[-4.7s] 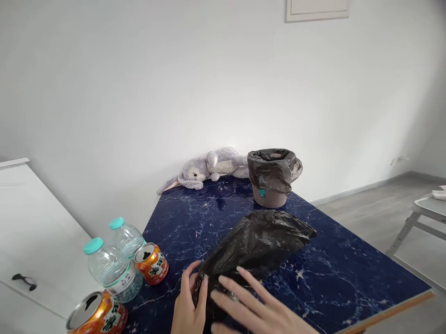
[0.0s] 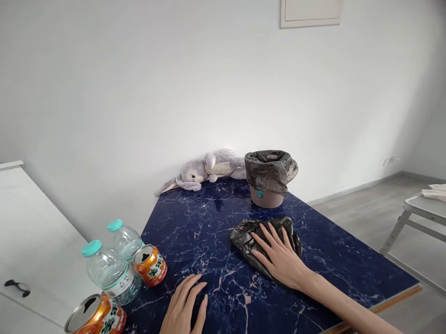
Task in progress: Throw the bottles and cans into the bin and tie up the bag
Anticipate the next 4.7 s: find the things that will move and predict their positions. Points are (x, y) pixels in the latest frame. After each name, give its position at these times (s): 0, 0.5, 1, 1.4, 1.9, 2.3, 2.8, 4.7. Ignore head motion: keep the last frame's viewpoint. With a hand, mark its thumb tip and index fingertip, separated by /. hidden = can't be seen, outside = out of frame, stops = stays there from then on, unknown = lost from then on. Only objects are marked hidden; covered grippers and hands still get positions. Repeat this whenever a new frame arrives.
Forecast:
flat black plastic bag: (266, 246) (261, 250) (270, 243) (295, 234) (289, 238) (289, 238) (309, 231) (315, 236)
right hand: (254, 254)/(251, 233) (239, 284)/(225, 257) (243, 260)/(232, 244) (267, 239)/(260, 226) (264, 257)/(252, 239) (262, 256)/(251, 238) (280, 236)/(273, 222) (290, 218)/(287, 209)

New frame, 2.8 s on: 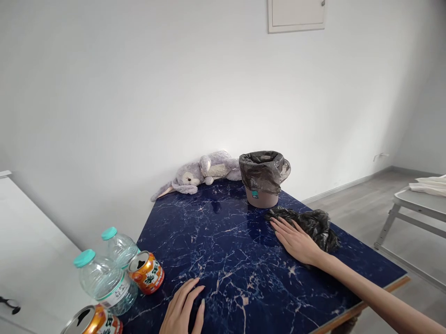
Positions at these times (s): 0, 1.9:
right hand: (276, 236)/(268, 222) (285, 218)/(282, 209)

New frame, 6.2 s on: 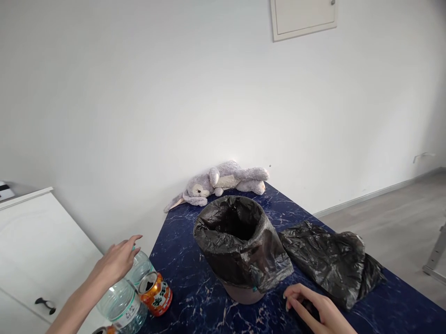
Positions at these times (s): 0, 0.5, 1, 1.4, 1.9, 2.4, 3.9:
clear bottle with teal cap: (140, 266) (149, 198) (228, 223) (215, 238) hidden hidden hidden
left hand: (136, 247)/(140, 239) (130, 201)/(129, 184) (226, 210)/(234, 203) (226, 218)/(229, 223) (126, 263)/(125, 248) unknown

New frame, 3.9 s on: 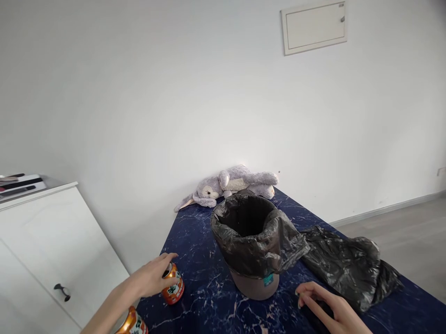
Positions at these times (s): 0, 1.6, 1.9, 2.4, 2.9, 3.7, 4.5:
black bin liner: (254, 237) (254, 237) (254, 237) (254, 237) (255, 237) (258, 227) (268, 213)
orange soda can: (171, 284) (238, 224) (238, 224) (238, 224) (238, 224) (238, 224) hidden
orange soda can: (131, 324) (147, 294) (202, 211) (250, 222) stops
left hand: (177, 278)/(178, 257) (147, 280)/(143, 259) (197, 215)/(187, 196) (204, 219)/(201, 213) (209, 220)/(216, 233) (216, 232)/(220, 277) (227, 230)/(238, 239)
right hand: (302, 293)/(296, 299) (302, 292)/(298, 300) (302, 293)/(298, 300) (301, 291)/(298, 300) (302, 228)/(284, 232) (294, 185)/(291, 184) (319, 188)/(316, 167)

